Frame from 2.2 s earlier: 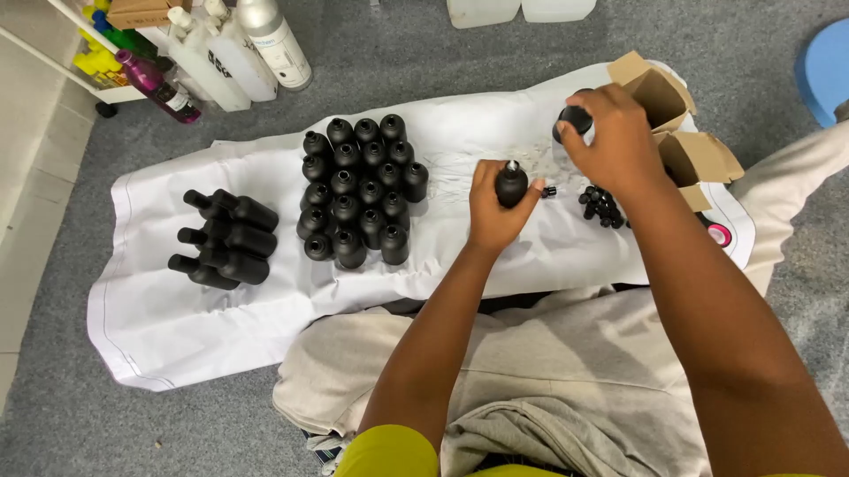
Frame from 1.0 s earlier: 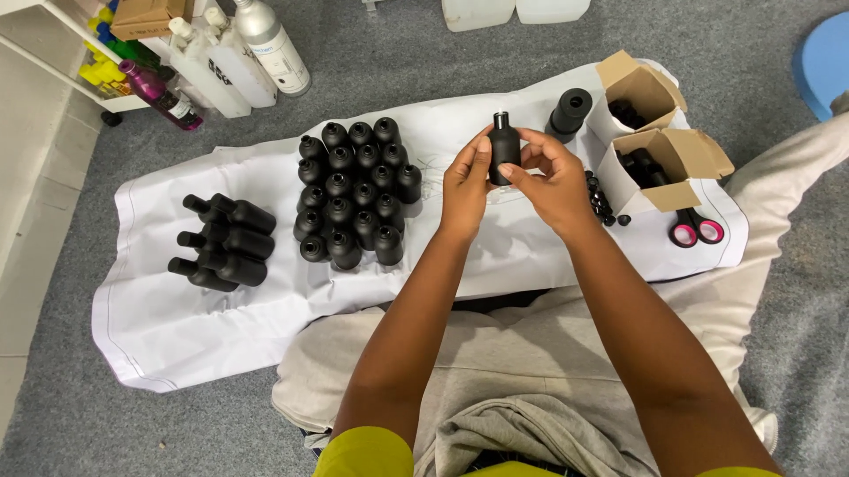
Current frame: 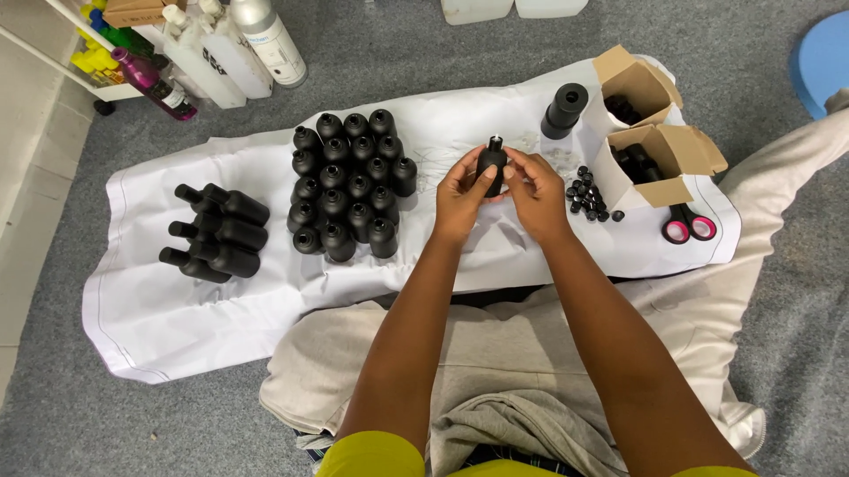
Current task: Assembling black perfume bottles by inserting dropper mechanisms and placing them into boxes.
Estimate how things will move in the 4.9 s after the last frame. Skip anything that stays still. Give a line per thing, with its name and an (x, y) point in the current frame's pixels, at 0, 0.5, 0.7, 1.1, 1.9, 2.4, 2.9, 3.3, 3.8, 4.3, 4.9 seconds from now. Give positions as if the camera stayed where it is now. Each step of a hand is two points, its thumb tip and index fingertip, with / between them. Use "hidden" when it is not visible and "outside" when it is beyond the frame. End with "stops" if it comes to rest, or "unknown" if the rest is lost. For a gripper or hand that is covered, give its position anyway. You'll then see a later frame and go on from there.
black cylindrical pressing tool: (564, 111) (564, 111) (564, 111) (564, 111) (564, 111) (556, 107) (559, 94) (544, 102) (516, 116) (502, 123) (490, 128)
left hand: (493, 169)/(484, 149) (512, 183)/(500, 153) (514, 182)/(487, 145) (510, 174)/(497, 158) (513, 186)/(488, 162) (490, 183)/(480, 155) (512, 175)/(494, 159) (523, 180)/(509, 164) (521, 187)/(519, 172) (517, 184)/(511, 175) (509, 185)/(506, 180)
right hand: (506, 169)/(505, 146) (524, 159)/(518, 153) (529, 155)/(519, 155) (535, 151)/(519, 151) (517, 162)/(514, 145) (535, 122)/(545, 78) (558, 89)/(578, 49) (576, 46)/(555, 65) (539, 52)/(515, 77) (494, 81)/(493, 95) (470, 109)/(481, 102)

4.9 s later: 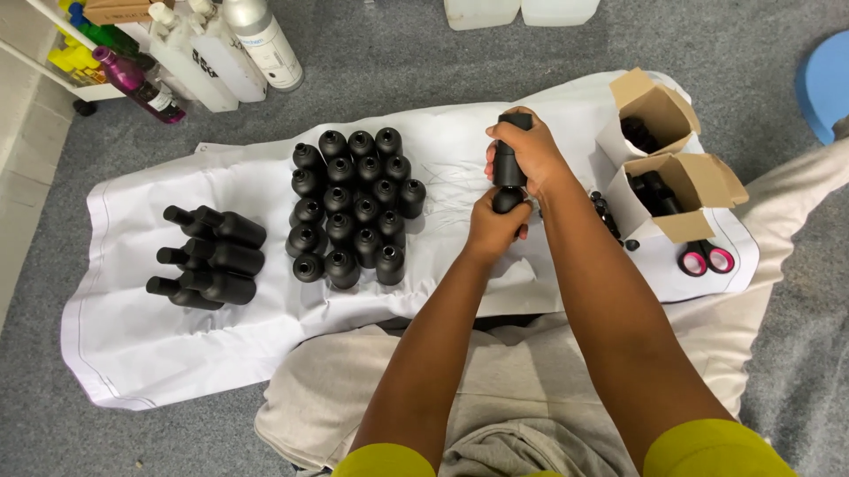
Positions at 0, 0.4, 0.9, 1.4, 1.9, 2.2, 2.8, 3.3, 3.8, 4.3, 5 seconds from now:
black perfume bottle: (507, 200) (504, 200) (504, 195) (513, 196) (520, 200) (519, 197) (505, 196) (502, 188) (512, 153) (517, 156) (515, 166)
black cylindrical pressing tool: (509, 150) (504, 148) (507, 144) (541, 120) (582, 115) (579, 135) (601, 159) (643, 180) stops
small glossy black spray cap: (549, 210) (549, 210) (549, 210) (549, 210) (549, 210) (549, 210) (549, 210) (528, 214) (534, 219) (545, 214) (556, 208)
left hand: (526, 209)/(522, 202) (525, 208)/(521, 202) (525, 199)/(516, 198) (532, 209)/(527, 201) (543, 214)/(533, 186) (534, 213)/(524, 178) (521, 204)/(514, 178) (525, 193)/(497, 171) (534, 166)/(500, 123) (501, 160)/(513, 131) (498, 162)/(503, 129)
right hand: (489, 129)/(500, 120) (487, 130)/(499, 120) (492, 123)/(500, 113) (545, 85)/(553, 71) (570, 110)/(592, 87) (574, 132)/(591, 104) (593, 134)/(586, 122) (534, 217)/(539, 206) (533, 224)/(539, 216) (544, 214)/(547, 208) (562, 208)/(560, 202)

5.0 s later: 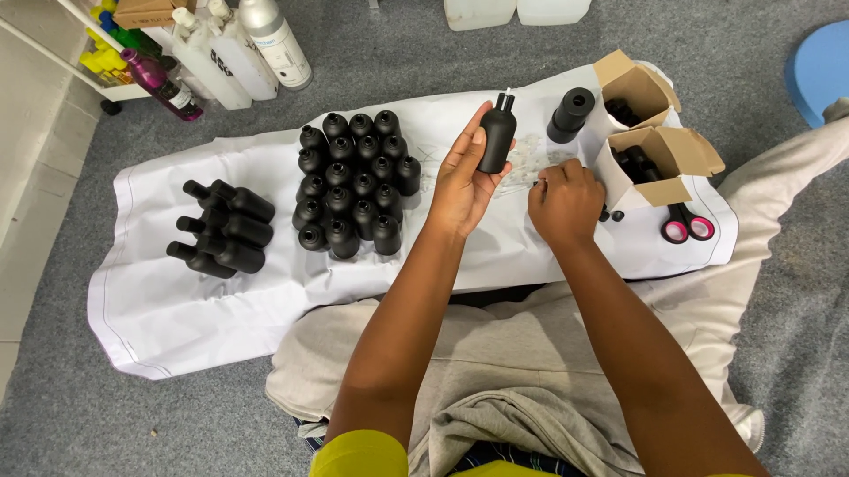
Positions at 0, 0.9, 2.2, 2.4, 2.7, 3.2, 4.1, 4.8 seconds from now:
black perfume bottle: (496, 136) (516, 130) (522, 147) (515, 146) (516, 146) (516, 151) stops
left hand: (479, 131)/(485, 104) (494, 133)/(505, 108) (512, 156)/(515, 142) (515, 157)/(507, 135) (522, 160)/(507, 133) (527, 169)/(505, 142) (532, 172)/(509, 144) (512, 165)/(507, 150)
right hand: (546, 184)/(544, 178) (549, 101)/(527, 97) (535, 106)/(513, 105) (528, 139)/(511, 108) (537, 141)/(515, 110) (548, 148)/(517, 113) (541, 148)/(523, 119) (532, 143)/(522, 123)

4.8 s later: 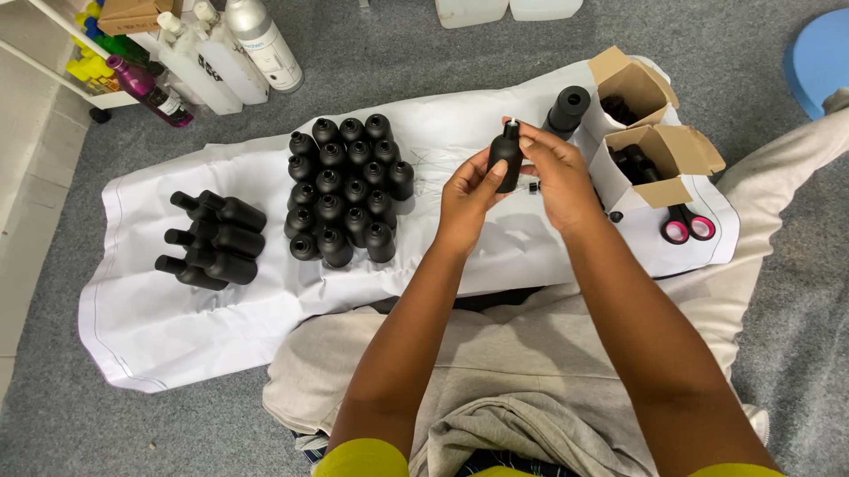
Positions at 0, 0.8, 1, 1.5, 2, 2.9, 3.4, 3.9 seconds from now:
black perfume bottle: (504, 158) (498, 174) (504, 174) (511, 186) (499, 186) stops
black cylindrical pressing tool: (566, 111) (548, 120) (562, 85) (516, 104) (495, 111) (482, 116) (486, 114) (490, 110)
left hand: (503, 166)/(498, 150) (481, 168)/(505, 165) (496, 168)/(505, 165) (527, 185)/(526, 178) (519, 187)/(520, 178) (505, 184)/(515, 185) (512, 186)/(511, 189) (520, 187)/(515, 190)
right hand: (522, 143)/(512, 122) (564, 126)/(563, 92) (579, 78)/(597, 43) (537, 58)/(538, 62) (502, 78)/(511, 74) (483, 101)/(487, 96) (482, 109)/(495, 98) (495, 107)/(507, 97)

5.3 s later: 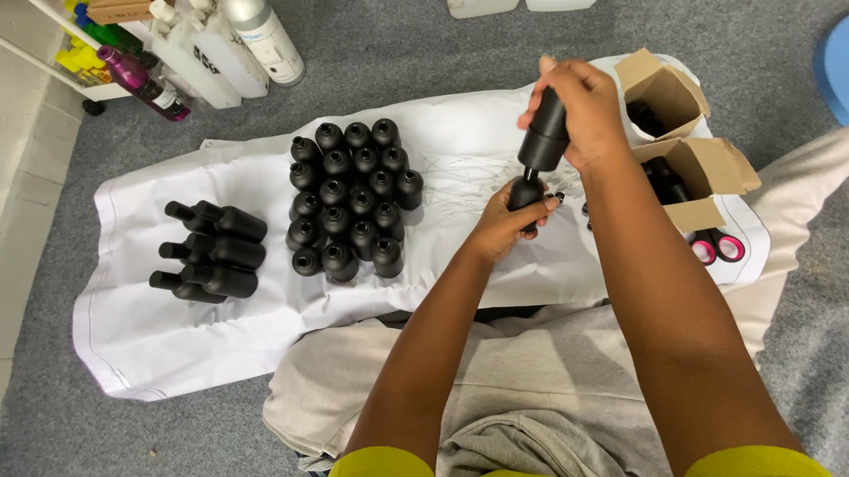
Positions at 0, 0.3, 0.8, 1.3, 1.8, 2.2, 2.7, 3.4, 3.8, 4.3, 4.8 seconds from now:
black cylindrical pressing tool: (547, 129) (545, 134) (534, 143) (530, 145) (531, 143) (534, 144) (533, 144) (544, 133) (571, 85) (582, 118) (593, 120)
left hand: (552, 205)/(545, 189) (549, 204)/(547, 190) (548, 203)/(548, 196) (541, 209)/(544, 197) (542, 205)/(544, 196) (541, 207)/(542, 199) (543, 207)/(542, 203) (544, 207)/(540, 196) (553, 201)/(542, 197) (555, 203)/(545, 194) (553, 208)/(533, 172)
right hand: (544, 63)/(544, 88) (543, 71)/(542, 95) (519, 102)/(500, 104) (503, 94)/(507, 116) (509, 97)/(510, 109) (520, 116)/(529, 100) (520, 128)/(528, 103) (539, 98)/(550, 87) (551, 89)/(580, 42) (579, 116)/(592, 83) (528, 190)/(544, 173)

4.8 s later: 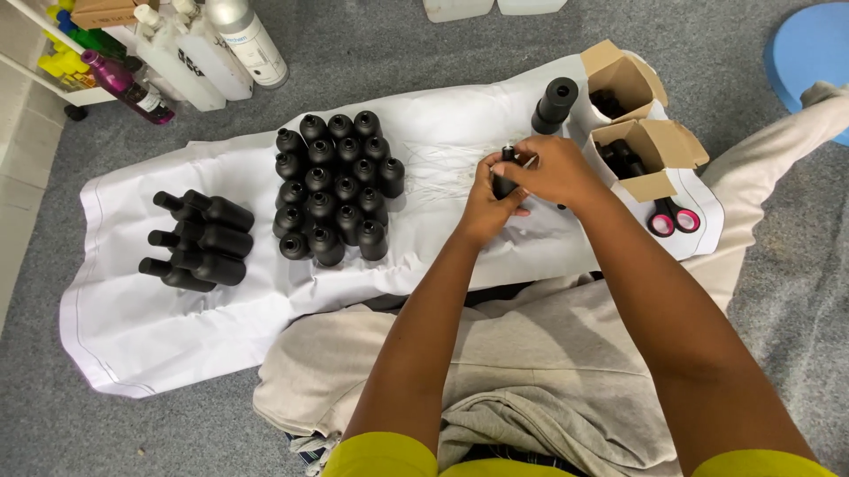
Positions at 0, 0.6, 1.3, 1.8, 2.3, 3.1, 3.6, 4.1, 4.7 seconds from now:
black perfume bottle: (504, 176) (506, 183) (498, 198) (492, 193) (488, 187) (480, 185) (477, 178) stops
small glossy black spray cap: (527, 184) (527, 184) (533, 177) (511, 162) (503, 153) (493, 152) (492, 145) (483, 143) (481, 141)
left hand: (527, 187)/(507, 156) (519, 199)/(497, 169) (511, 216)/(490, 185) (505, 208)/(486, 177) (501, 203)/(481, 171) (495, 195)/(472, 165) (488, 188)/(471, 172) (478, 182)/(469, 172) (477, 181)/(469, 173)
right hand: (503, 171)/(516, 156) (523, 173)/(518, 147) (538, 177)/(541, 179) (515, 171)/(514, 161) (509, 150)/(504, 145) (501, 153)/(495, 145) (499, 146)/(492, 140) (500, 183)/(482, 135) (476, 208)/(482, 132)

